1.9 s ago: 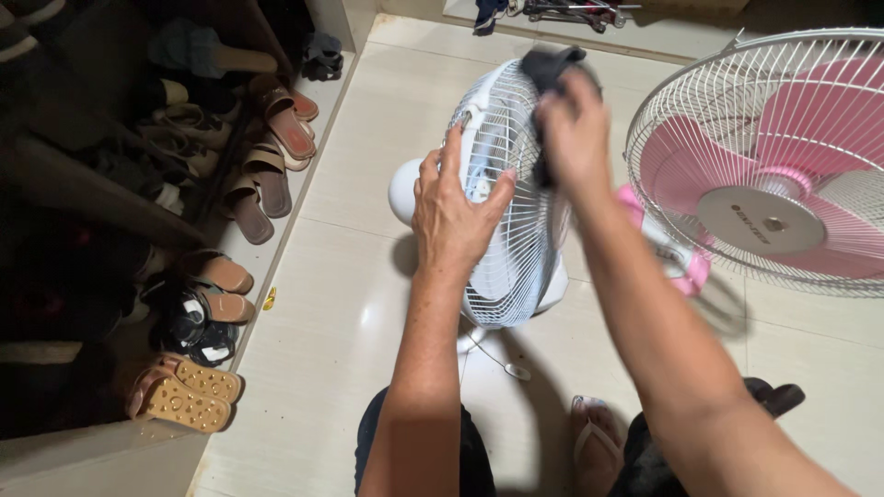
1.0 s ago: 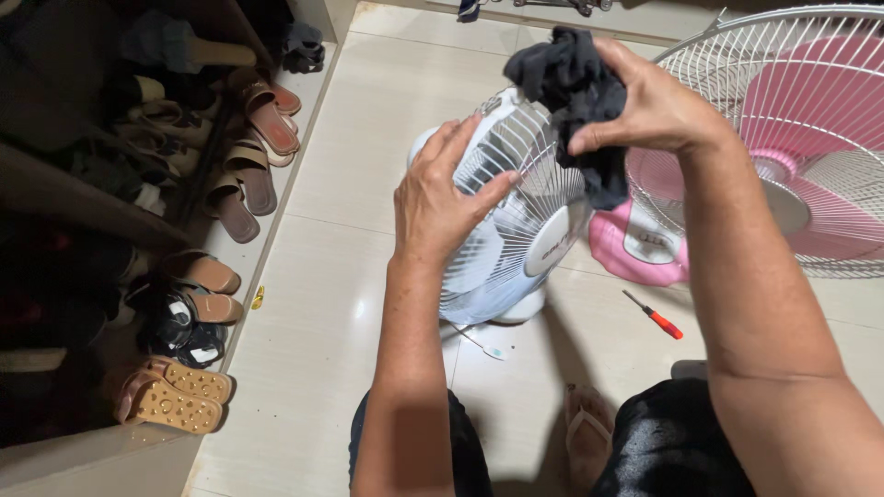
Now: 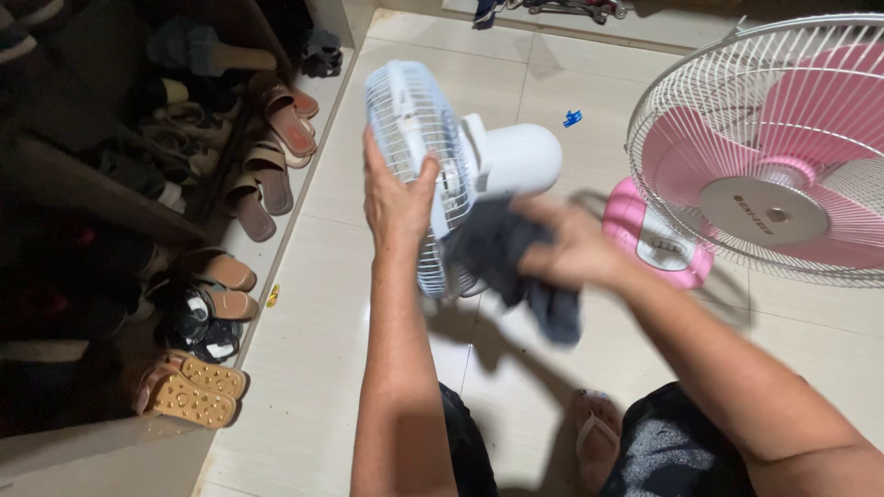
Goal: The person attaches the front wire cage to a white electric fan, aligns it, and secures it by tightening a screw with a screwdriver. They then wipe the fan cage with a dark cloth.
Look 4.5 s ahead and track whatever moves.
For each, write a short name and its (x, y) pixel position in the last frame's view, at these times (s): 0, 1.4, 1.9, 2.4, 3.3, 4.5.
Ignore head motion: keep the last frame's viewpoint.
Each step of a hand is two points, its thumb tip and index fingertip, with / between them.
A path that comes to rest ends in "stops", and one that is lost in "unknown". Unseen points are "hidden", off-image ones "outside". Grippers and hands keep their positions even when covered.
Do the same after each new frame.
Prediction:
dark cloth: (504, 255) (476, 146) (492, 156) (503, 252) (561, 148) (510, 222)
right hand: (524, 259)/(514, 202) (464, 121)/(466, 98) (487, 210)/(488, 186) (516, 238)/(512, 229) (509, 174)/(527, 151) (524, 181)/(520, 187)

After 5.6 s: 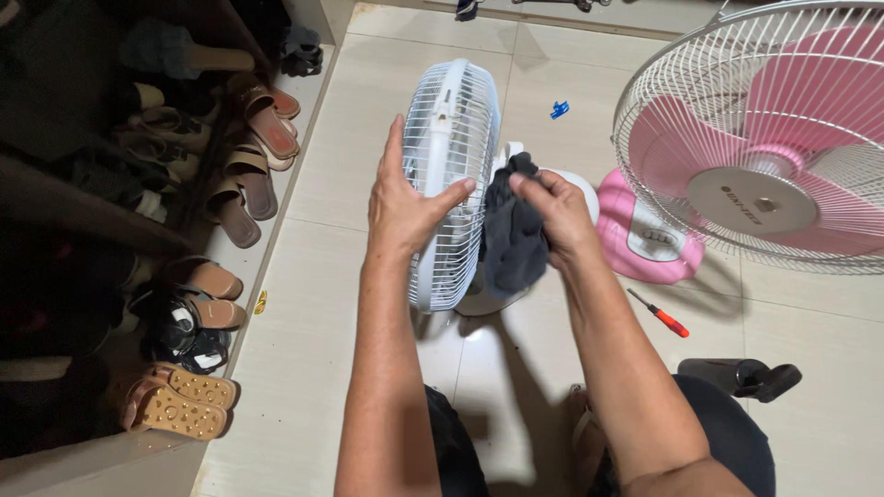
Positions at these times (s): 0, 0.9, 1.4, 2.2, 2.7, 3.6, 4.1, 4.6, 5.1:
white electric fan: (472, 200) (468, 195) (471, 205) (478, 203) (477, 186) (482, 179) (484, 176) (481, 174) (475, 163)
dark cloth: (512, 232) (479, 59) (498, 145) (569, 265) (542, 181) (506, 275) (494, 278) (489, 273) (499, 286)
left hand: (471, 188)/(394, 117) (460, 183)/(420, 126) (453, 172)/(419, 121) (467, 170)/(413, 115) (477, 190)/(410, 113) stops
right hand: (519, 180)/(516, 178) (478, 49)/(473, 39) (499, 173)/(503, 134) (588, 248)/(606, 232) (530, 169)/(539, 148) (533, 216)/(512, 215) (519, 241)/(517, 230) (445, 291)/(457, 262) (423, 262)/(425, 238)

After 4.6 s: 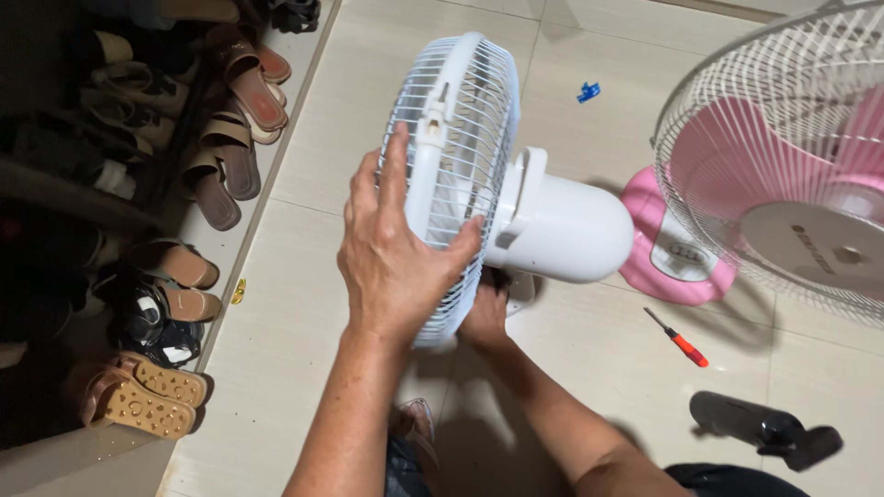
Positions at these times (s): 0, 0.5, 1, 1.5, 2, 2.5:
dark cloth: (495, 280) (504, 292) (513, 302) (504, 300) stops
right hand: (443, 298)/(458, 265) (420, 261)/(424, 233) (493, 309)/(514, 295) (506, 294)/(525, 273) (414, 244)/(411, 210) (509, 326)/(497, 316)

